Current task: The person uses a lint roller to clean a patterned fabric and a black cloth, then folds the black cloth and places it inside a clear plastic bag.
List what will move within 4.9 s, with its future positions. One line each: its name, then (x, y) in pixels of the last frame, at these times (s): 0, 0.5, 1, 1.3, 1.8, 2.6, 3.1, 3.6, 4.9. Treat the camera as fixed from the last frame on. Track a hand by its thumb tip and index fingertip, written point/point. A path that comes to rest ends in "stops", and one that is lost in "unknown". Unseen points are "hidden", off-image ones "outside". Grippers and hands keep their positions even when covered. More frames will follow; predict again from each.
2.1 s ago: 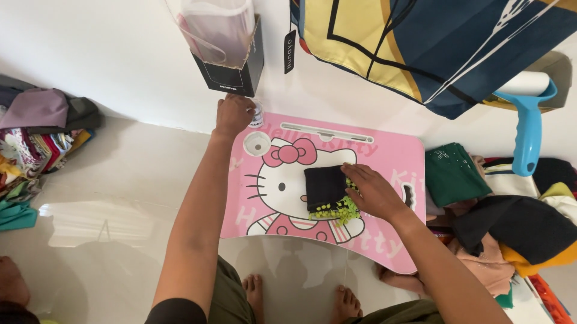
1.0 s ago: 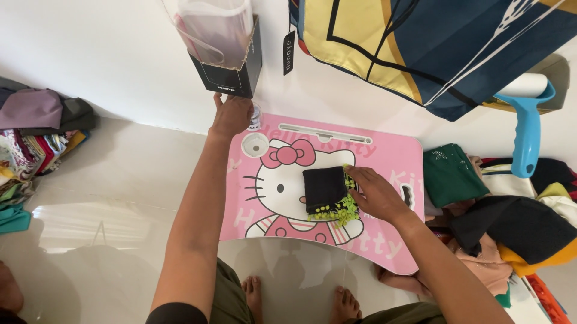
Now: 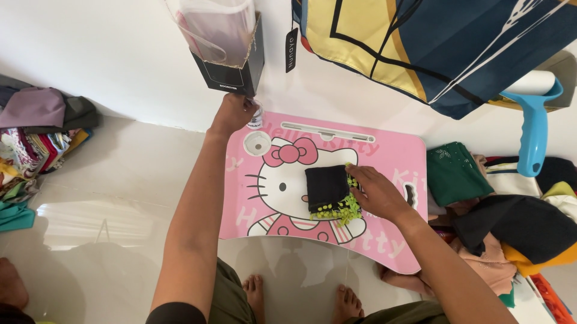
white hijabku label: hidden hidden hidden hidden (324, 175) (328, 181) (323, 180) (323, 183) (322, 189)
left hand: (254, 106)/(250, 102) (251, 110)/(253, 102) (254, 106)/(255, 104) (252, 101)/(250, 104) (323, 161)/(326, 146) (322, 176)/(326, 161) (309, 185)/(308, 170) (316, 192)/(315, 181) outside/(146, 3)
right hand: (353, 190)/(347, 171) (353, 189)/(347, 171) (354, 189)/(347, 172) (355, 181)/(348, 164) (336, 164)/(332, 167) (345, 182)/(340, 183) (332, 178)/(335, 169) (331, 180)/(328, 173) (331, 186)/(325, 175)

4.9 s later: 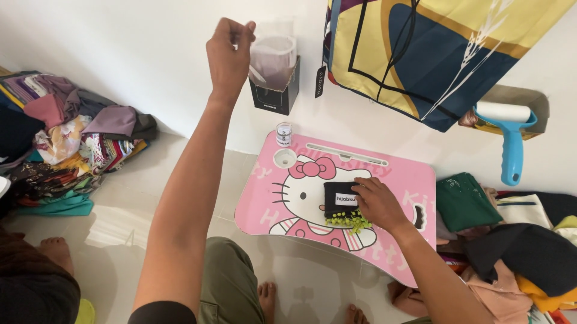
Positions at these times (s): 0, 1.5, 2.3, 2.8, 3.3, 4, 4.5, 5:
clear plastic bag: (269, 50) (351, 190) (344, 186) (359, 181) (365, 179) (370, 179) (373, 181) (374, 180)
left hand: (251, 24)/(245, 39) (368, 239)/(377, 201) (337, 183)/(316, 153) (349, 197)/(349, 188) (351, 202)/(349, 201) (351, 203)/(348, 205) (354, 206)/(350, 211) (354, 209)/(349, 208)
right hand: (358, 198)/(352, 188) (368, 184)/(367, 180) (368, 181)/(361, 187) (382, 174)/(379, 175) (380, 176)/(385, 178) (385, 175)/(389, 175) (393, 174)/(397, 174) (388, 171)/(392, 171)

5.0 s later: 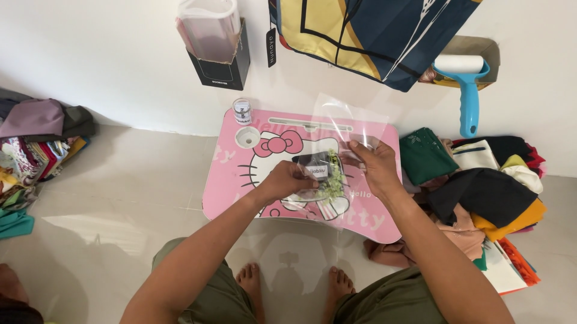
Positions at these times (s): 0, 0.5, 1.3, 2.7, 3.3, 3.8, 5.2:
black cloth with green pompom trim: (318, 176) (314, 175) (312, 179) (313, 182) (316, 185) (315, 186) (318, 191)
clear plastic bag: (337, 151) (281, 166) (275, 171) stops
left hand: (320, 184)/(315, 183) (271, 159)/(267, 165) (255, 180)/(233, 152) (307, 211)/(314, 198) (309, 211)/(316, 201) (310, 209)/(319, 196) (299, 218)/(316, 191)
right hand: (349, 141)/(353, 139) (328, 165)/(328, 153) (325, 173)/(333, 155) (319, 168)/(316, 164) (321, 169)/(316, 168) (329, 174)/(324, 171) (325, 190)/(327, 177)

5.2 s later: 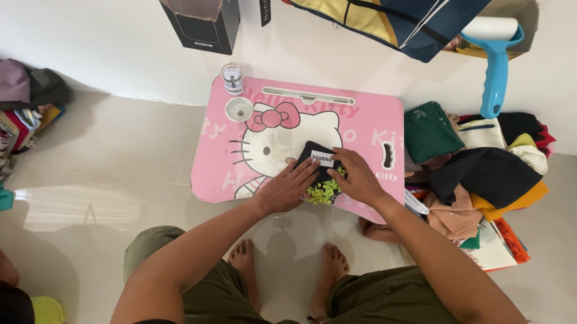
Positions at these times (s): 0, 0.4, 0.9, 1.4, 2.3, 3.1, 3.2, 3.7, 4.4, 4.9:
white hijabku label: (323, 159) (322, 160) (321, 165) (321, 165) (323, 166) (324, 172) (323, 171) (323, 171) (324, 171) (324, 167)
left hand: (299, 200)/(319, 172) (301, 202)/(318, 173) (303, 210)/(319, 169) (305, 212)/(311, 180) (321, 176)/(320, 165) (318, 168)/(322, 161) (317, 167)/(321, 159) (310, 189)/(314, 179) (303, 204)/(319, 179) (304, 205)/(322, 175)
right hand: (329, 171)/(331, 158) (315, 211)/(323, 182) (324, 207)/(328, 187) (332, 207)/(326, 186) (329, 206)/(325, 184) (328, 173)/(327, 161) (327, 175)/(327, 165) (330, 170)/(329, 171) (332, 210)/(329, 187) (330, 210)/(327, 176)

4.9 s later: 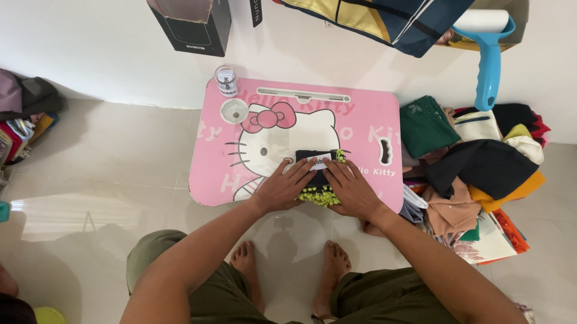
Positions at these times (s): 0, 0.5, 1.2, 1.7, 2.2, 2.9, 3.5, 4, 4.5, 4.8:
left hand: (301, 200)/(318, 170) (302, 201)/(316, 167) (300, 191)/(315, 177) (310, 193)/(313, 164) (300, 190)/(310, 181) (296, 193)/(312, 178) (314, 183)/(310, 156) (315, 176)/(307, 160) (315, 172)/(307, 158) (315, 178)/(307, 161)
right hand: (328, 205)/(323, 171) (325, 204)/(321, 173) (337, 205)/(332, 192) (332, 190)/(331, 164) (329, 168)/(327, 161) (326, 227)/(323, 182) (332, 180)/(330, 152) (320, 187)/(321, 153) (323, 198)/(324, 147) (322, 200)/(325, 147)

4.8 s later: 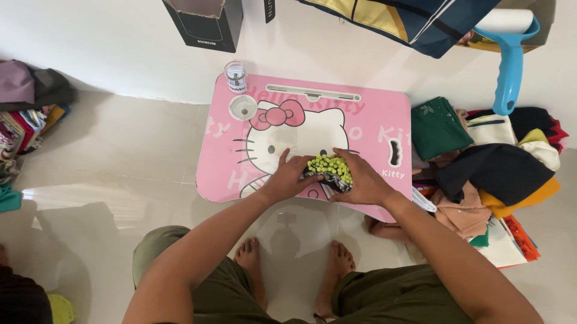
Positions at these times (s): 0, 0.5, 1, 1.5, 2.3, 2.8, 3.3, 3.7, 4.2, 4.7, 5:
black cloth with green pompom trim: (328, 172) (327, 170) (325, 173) (325, 172) (315, 148) (327, 153) (332, 145) (335, 143) (340, 147) (342, 151) (364, 141)
left hand: (322, 178)/(314, 160) (321, 177)/(314, 159) (319, 180)/(313, 162) (315, 175)/(311, 152) (315, 103)/(318, 119) (329, 122)/(332, 131) (333, 125)/(313, 122) (328, 121)/(322, 125) (328, 114)/(330, 114) (328, 129)/(336, 115) (301, 158)/(297, 143)
right hand: (329, 201)/(333, 147) (328, 193)/(335, 164) (316, 185)/(327, 146) (319, 179)/(330, 163) (295, 171)/(328, 116) (312, 150)/(328, 123) (324, 144)/(338, 121) (323, 144)/(316, 118) (316, 165)/(333, 111) (334, 157)/(344, 111) (355, 149)/(368, 117)

